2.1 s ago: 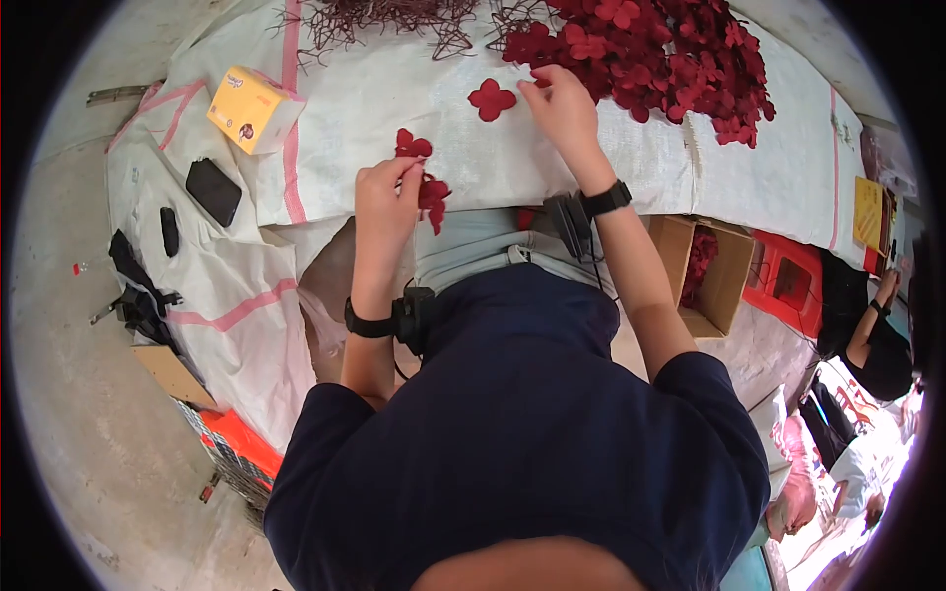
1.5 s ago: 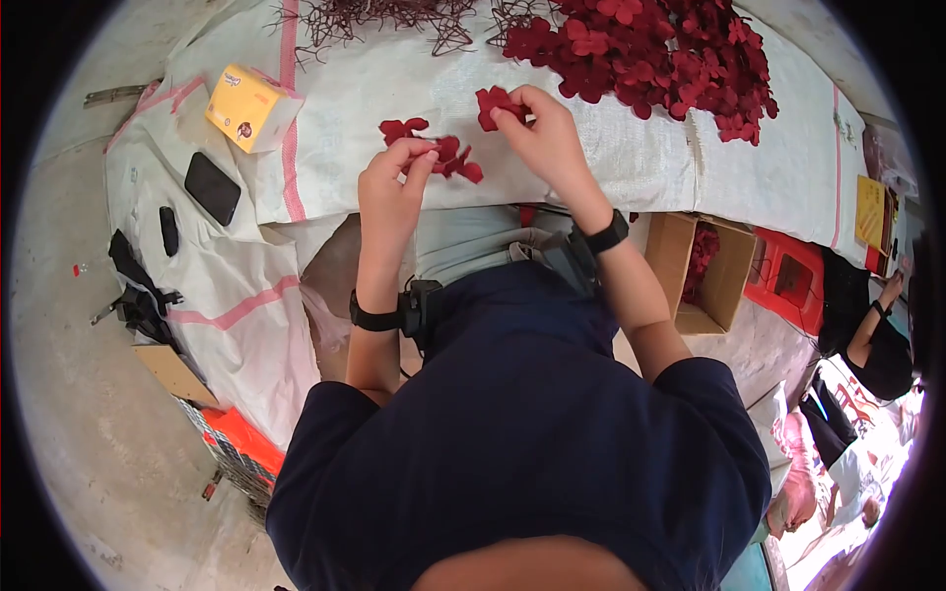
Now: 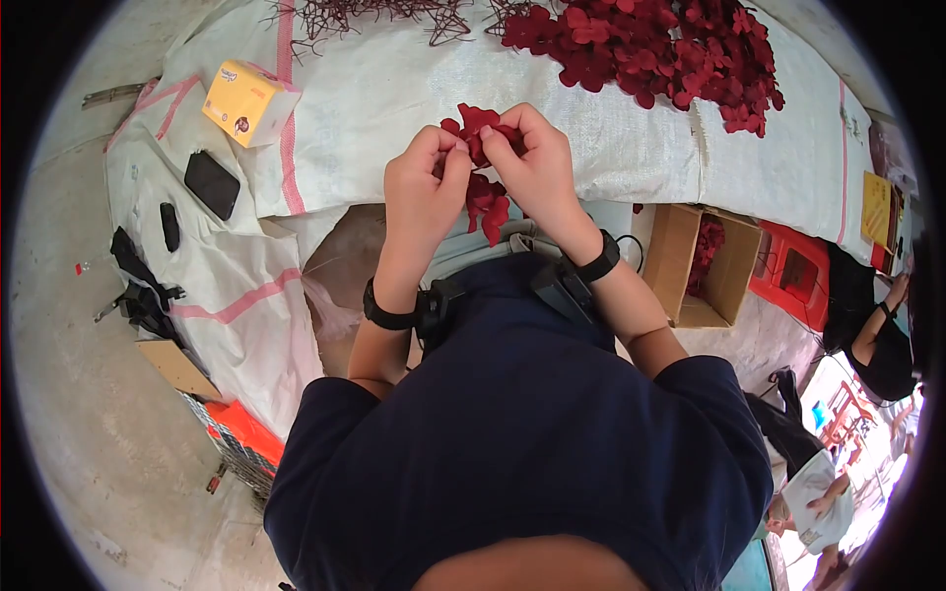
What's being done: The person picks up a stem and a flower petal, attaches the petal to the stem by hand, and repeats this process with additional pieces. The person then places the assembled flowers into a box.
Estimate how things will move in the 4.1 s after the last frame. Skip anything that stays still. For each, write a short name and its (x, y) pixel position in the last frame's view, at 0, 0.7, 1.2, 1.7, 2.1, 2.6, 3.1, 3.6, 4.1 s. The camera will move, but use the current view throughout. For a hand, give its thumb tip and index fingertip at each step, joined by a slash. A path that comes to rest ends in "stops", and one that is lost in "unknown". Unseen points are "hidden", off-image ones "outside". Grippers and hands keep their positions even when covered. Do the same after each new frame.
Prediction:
red fabric flower petal: (480, 127) (479, 130) (482, 137) (485, 130) (494, 124) (488, 130) (499, 120) (491, 125) (492, 126)
right hand: (485, 132)/(490, 135) (479, 135)/(487, 138) (487, 138)/(488, 131) (487, 136)/(490, 131) (494, 128)/(494, 122) (491, 136)/(487, 128) (509, 121)/(508, 111) (494, 131)/(492, 134) (496, 130)/(493, 135)

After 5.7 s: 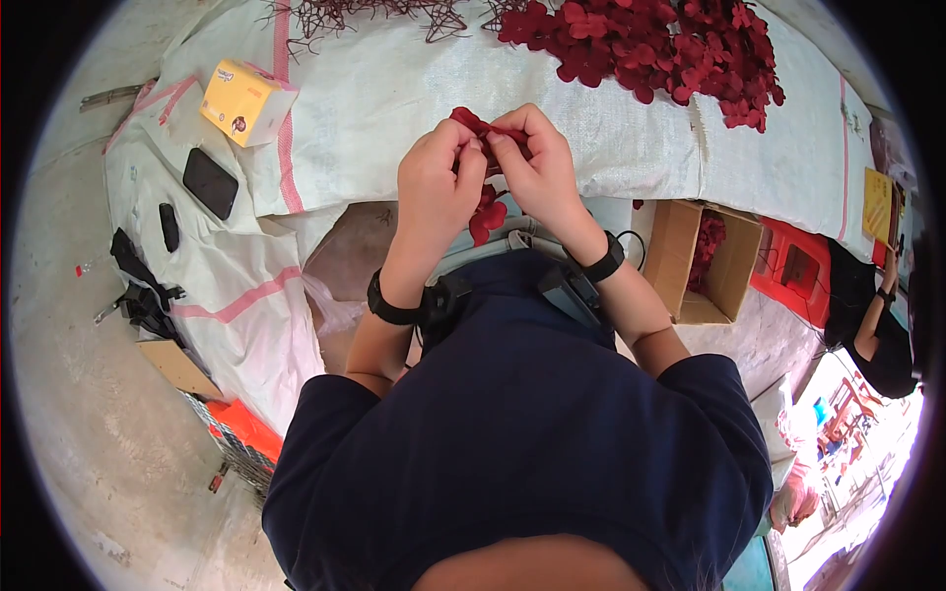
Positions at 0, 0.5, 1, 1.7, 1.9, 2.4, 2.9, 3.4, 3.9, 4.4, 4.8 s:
red artificial flower sprig: (488, 189) (489, 190) (491, 190) (492, 187) (491, 184) (490, 184) (489, 156) (420, 123) (437, 131) (441, 130) (447, 132)
red fabric flower petal: (486, 129) (488, 129) (488, 129) (490, 126) (491, 123) (490, 129) (499, 112) hidden hidden hidden hidden
red fabric flower petal: hidden hidden hidden hidden hidden hidden hidden hidden hidden (599, 60) (600, 79)

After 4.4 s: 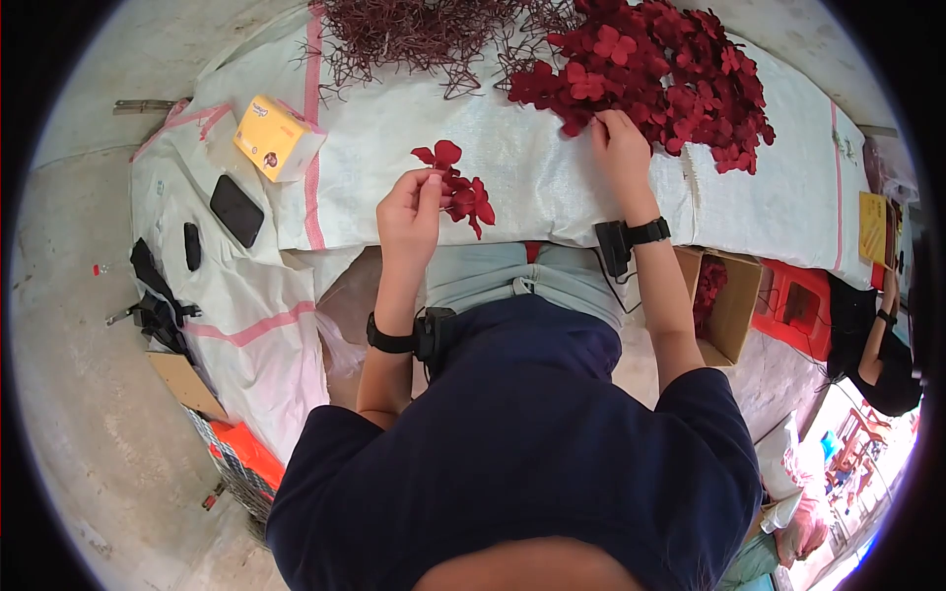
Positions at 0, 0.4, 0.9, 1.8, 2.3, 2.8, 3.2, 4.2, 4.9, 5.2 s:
red artificial flower sprig: (455, 185) (461, 187) (479, 194) (503, 214) stops
red fabric flower petal: (597, 118) (598, 136) (550, 143) (509, 171) (511, 170) (513, 169) (512, 169) (511, 176) stops
small red piece: hidden (603, 163) (555, 173) hidden hidden hidden hidden hidden hidden hidden
left hand: (439, 179)/(441, 174) (446, 181)/(446, 177) (469, 179)/(468, 177) (491, 187)/(493, 189) stops
right hand: (594, 122)/(597, 114) (608, 123)/(598, 122) (561, 146)/(552, 141) (508, 177)/(506, 178) (510, 175)/(508, 176) (514, 173)/(511, 176) (513, 175)/(510, 177) (512, 178)/(512, 178) stops

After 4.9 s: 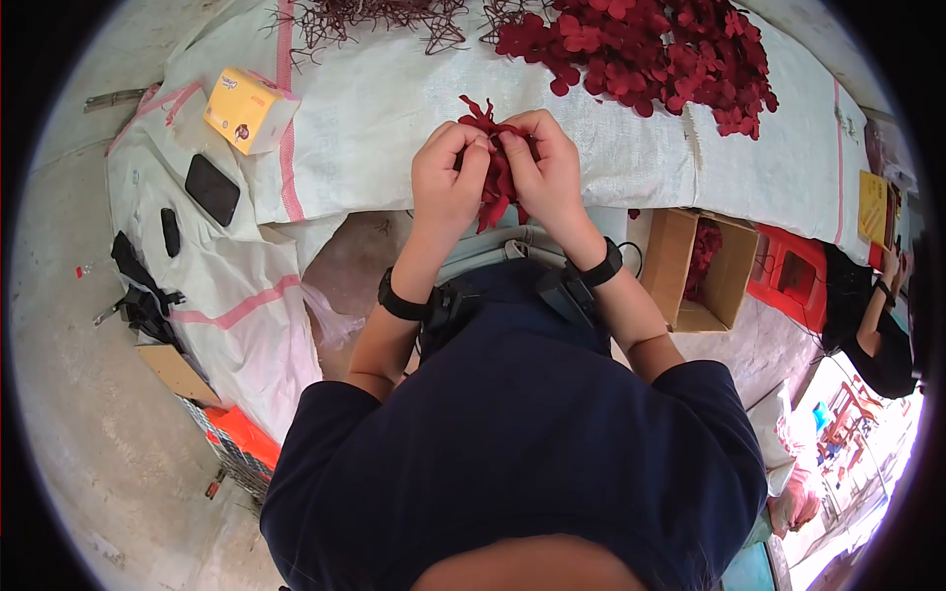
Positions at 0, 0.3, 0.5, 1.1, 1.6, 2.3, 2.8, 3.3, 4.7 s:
red artificial flower sprig: (495, 170) (497, 172) (497, 173) (494, 170) (492, 171) (494, 172) (493, 173) (428, 111) (742, 297)
small red piece: hidden hidden hidden hidden hidden hidden hidden (553, 134) (479, 128)
right hand: (507, 134)/(507, 132) (505, 138)/(505, 136) (506, 138)/(505, 136) (505, 139)/(505, 137) (501, 140)/(503, 138) (501, 137)/(503, 136) (500, 141)/(502, 141) (551, 122)/(545, 119) (736, 299)/(730, 298)

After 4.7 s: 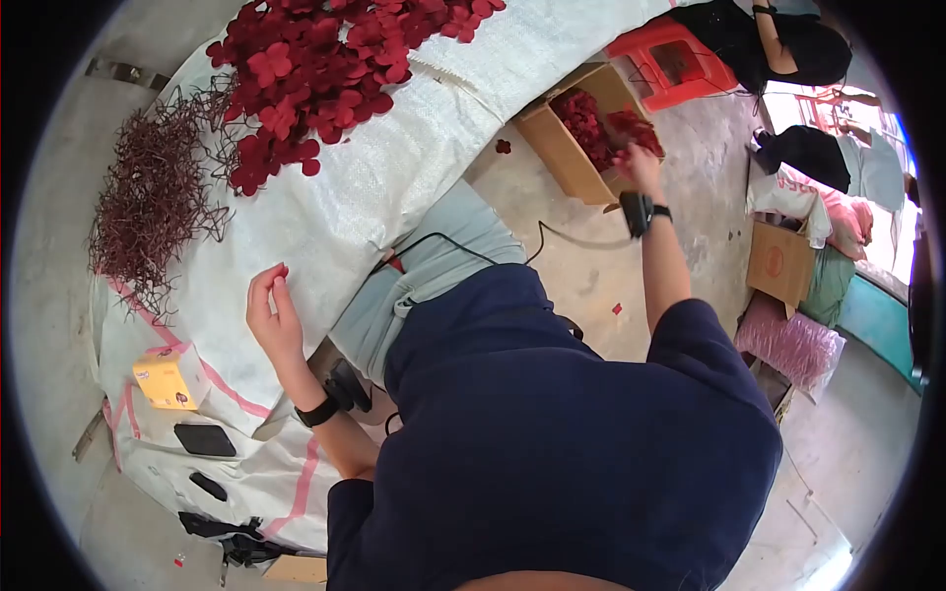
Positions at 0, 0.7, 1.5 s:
small red piece: (282, 272) (263, 296) hidden
left hand: (271, 278)/(274, 267) (262, 307)/(259, 298) (255, 406)/(249, 398)
right hand: (629, 143)/(624, 146) (386, 96)/(379, 75) (211, 178)/(209, 160)

